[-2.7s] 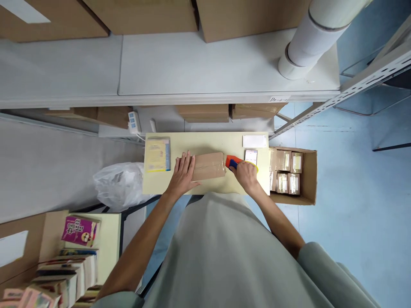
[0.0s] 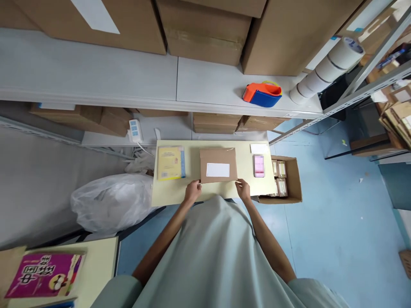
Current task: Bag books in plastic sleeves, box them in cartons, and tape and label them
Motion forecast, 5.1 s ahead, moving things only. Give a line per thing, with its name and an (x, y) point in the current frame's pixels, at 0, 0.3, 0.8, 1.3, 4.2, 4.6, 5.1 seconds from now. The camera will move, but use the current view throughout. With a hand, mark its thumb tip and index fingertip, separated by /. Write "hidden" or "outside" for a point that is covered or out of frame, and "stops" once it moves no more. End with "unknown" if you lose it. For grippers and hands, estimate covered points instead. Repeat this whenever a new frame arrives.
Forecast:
small cardboard carton with white label: (218, 164) (218, 166) (220, 157) (220, 166) (220, 164) (222, 165) (226, 166)
yellow book in plastic sleeve: (171, 163) (171, 163) (171, 163) (171, 163) hidden (190, 150) (239, 156)
left hand: (200, 185)/(204, 183) (197, 173)/(196, 165) (201, 163)/(197, 156) (203, 168)/(198, 166) unknown
right hand: (236, 180)/(235, 181) (240, 171)/(239, 170) (241, 163)/(242, 159) (238, 168)/(239, 170) (246, 165)/(245, 164) (238, 170)/(239, 162) (236, 172)/(239, 159)

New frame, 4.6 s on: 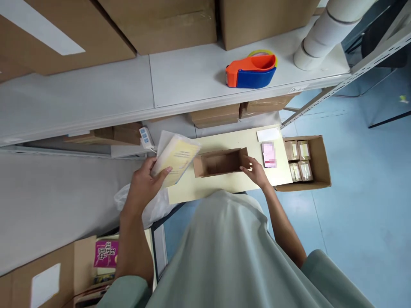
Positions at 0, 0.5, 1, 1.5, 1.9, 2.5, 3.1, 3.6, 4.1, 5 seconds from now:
yellow book in plastic sleeve: (175, 158) (233, 156) (230, 163) (221, 162) stops
left hand: (171, 168)/(163, 161) (222, 162)/(227, 156) (218, 167)/(225, 163) (213, 168)/(212, 158) (208, 173)/(197, 162) (208, 176)/(206, 157) (215, 174)/(208, 154) (205, 164)/(201, 150) (206, 165)/(207, 160) (213, 162)/(205, 161)
right hand: (240, 166)/(241, 156) (239, 168)/(241, 152) (238, 170)/(242, 152) (242, 170)/(244, 155) (242, 168)/(241, 164) (244, 162)/(244, 162) (231, 170)/(232, 165) (238, 159)/(240, 149) (238, 161)/(235, 159) (233, 159)/(234, 158)

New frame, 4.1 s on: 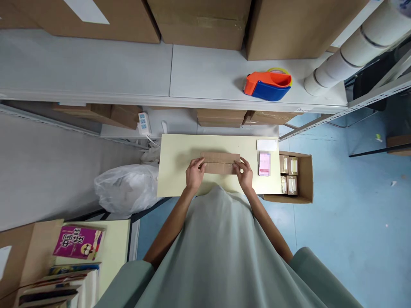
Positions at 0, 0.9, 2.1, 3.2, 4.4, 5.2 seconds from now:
small cardboard carton with white label: (220, 163) (220, 162) (222, 165) (222, 165) (212, 163) (227, 163)
orange and blue tape dispenser: (268, 86) (268, 86) (268, 86) (231, 146) (213, 172) (208, 160)
left hand: (205, 163)/(206, 158) (212, 162)/(204, 159) (204, 144)/(207, 140) (185, 160)/(188, 146) (182, 165)/(188, 167) (204, 160)/(206, 161)
right hand: (236, 165)/(233, 162) (231, 162)/(233, 161) (251, 132)/(251, 127) (227, 159)/(231, 147) (204, 176)/(224, 179) (200, 163)/(218, 165)

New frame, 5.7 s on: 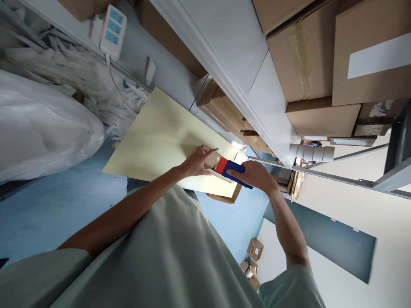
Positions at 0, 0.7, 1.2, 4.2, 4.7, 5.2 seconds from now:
small cardboard carton with white label: (215, 164) (211, 162) (211, 163) (192, 152) (197, 157) (194, 154)
orange and blue tape dispenser: (234, 172) (235, 173) (236, 178) (218, 176) (211, 191) (217, 183)
left hand: (211, 174)/(217, 150) (207, 163)/(210, 157) (203, 165)/(208, 157) (176, 167)/(173, 161) (207, 167)/(206, 153) (219, 166)/(218, 154)
right hand: (226, 170)/(242, 179) (227, 172)/(241, 180) (230, 177)/(237, 184) (219, 178)/(214, 178) (206, 196)/(211, 192) (213, 189)/(215, 183)

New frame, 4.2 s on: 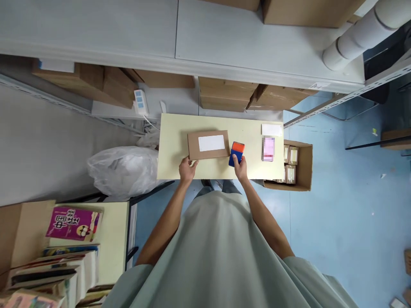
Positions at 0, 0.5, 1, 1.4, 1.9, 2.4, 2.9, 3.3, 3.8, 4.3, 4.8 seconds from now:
small cardboard carton with white label: (209, 145) (208, 146) (209, 146) (208, 144) (209, 145) (215, 145) (216, 146) (217, 146) (209, 144) (213, 147) (214, 147)
orange and blue tape dispenser: (236, 154) (241, 173) (246, 164) (243, 154) (241, 154) (230, 168) (247, 154) (247, 150) (235, 155) (226, 161) (237, 137)
left hand: (196, 161)/(193, 157) (212, 148)/(209, 137) (230, 144)/(226, 133) (228, 138)/(221, 128) (229, 140)/(225, 130) (233, 153)/(236, 148) (233, 153)/(233, 149) (233, 153)/(233, 150) (218, 132)/(212, 125) (226, 147)/(225, 141) (226, 146)/(227, 140)
right hand: (235, 155)/(235, 159) (234, 179)/(243, 174) (242, 170)/(246, 165) (239, 161)/(242, 156) (236, 161)/(240, 155) (231, 173)/(229, 171) (249, 157)/(247, 155) (245, 155)/(247, 151) (239, 159)/(234, 157) (229, 164)/(224, 164) (240, 141)/(237, 137)

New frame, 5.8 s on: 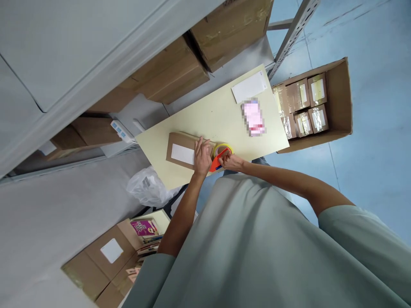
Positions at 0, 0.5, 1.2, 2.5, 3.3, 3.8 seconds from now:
small cardboard carton with white label: (189, 152) (192, 156) (195, 157) (194, 164) (176, 199) (198, 159)
orange and blue tape dispenser: (220, 157) (225, 150) (228, 126) (219, 131) outside outside
left hand: (208, 148)/(213, 146) (205, 145)/(210, 141) (210, 148)/(215, 143) (215, 152)/(217, 147) (84, 117)/(62, 84) (177, 139)/(177, 140)
right hand: (224, 160)/(222, 160) (232, 150)/(227, 150) (234, 127)/(230, 125) (215, 144)/(219, 136) (98, 0)/outside (222, 146)/(224, 150)

